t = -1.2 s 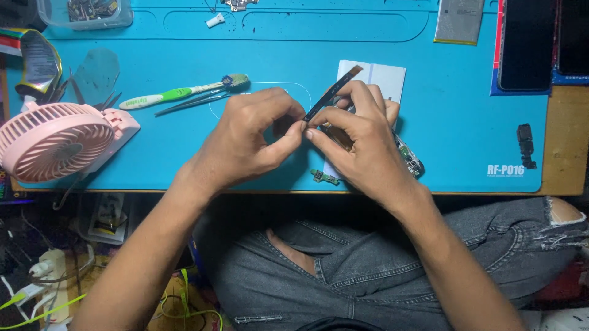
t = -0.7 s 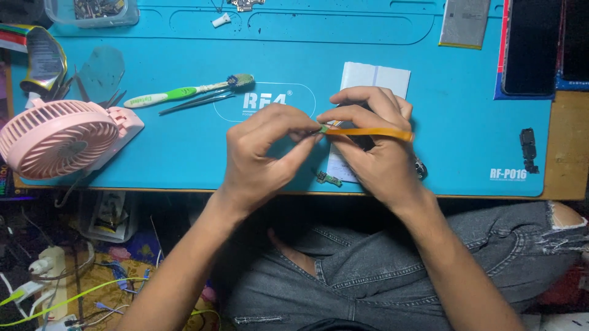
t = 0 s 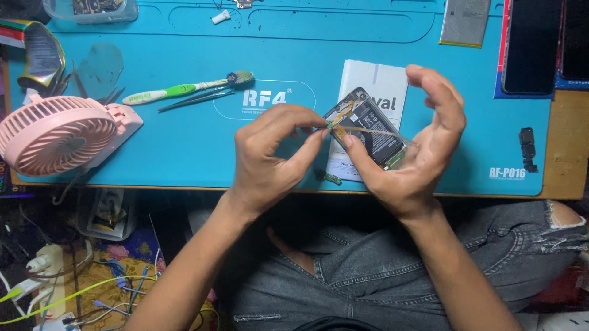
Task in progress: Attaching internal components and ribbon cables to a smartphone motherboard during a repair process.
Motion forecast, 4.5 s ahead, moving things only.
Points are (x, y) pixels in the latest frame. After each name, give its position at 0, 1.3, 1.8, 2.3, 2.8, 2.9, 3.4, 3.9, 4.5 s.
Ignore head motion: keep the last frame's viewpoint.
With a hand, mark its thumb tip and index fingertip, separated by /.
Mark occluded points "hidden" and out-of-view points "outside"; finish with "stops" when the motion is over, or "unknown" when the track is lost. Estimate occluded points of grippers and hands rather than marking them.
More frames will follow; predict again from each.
opened smartphone: (370, 131) (377, 140) (376, 141) (381, 145) (381, 143) (381, 141) (378, 141) (375, 139) (371, 132)
black and orange ribbon cable: (373, 131) hidden hidden (391, 129) (388, 127) (388, 127) (385, 127) (380, 127) (378, 122)
small green circuit board: (329, 126) (344, 118) (344, 118) (361, 96) (359, 98) (359, 98) (356, 98) (348, 100) (350, 96)
left hand: (322, 127)/(323, 127) (340, 120)/(345, 115) (341, 120)/(345, 115) (352, 101)/(358, 89) (340, 109)/(344, 98) (344, 110)/(346, 99) (336, 109)/(339, 96) (336, 109)/(338, 103) (334, 120)/(340, 91)
right hand: (348, 130)/(426, 80) (352, 122)/(354, 118) (352, 121)/(354, 119) (391, 137)/(393, 122) (390, 136)/(392, 121) (392, 135)/(393, 118) (377, 135)/(379, 106) (359, 119)/(354, 95) (357, 150)/(380, 86)

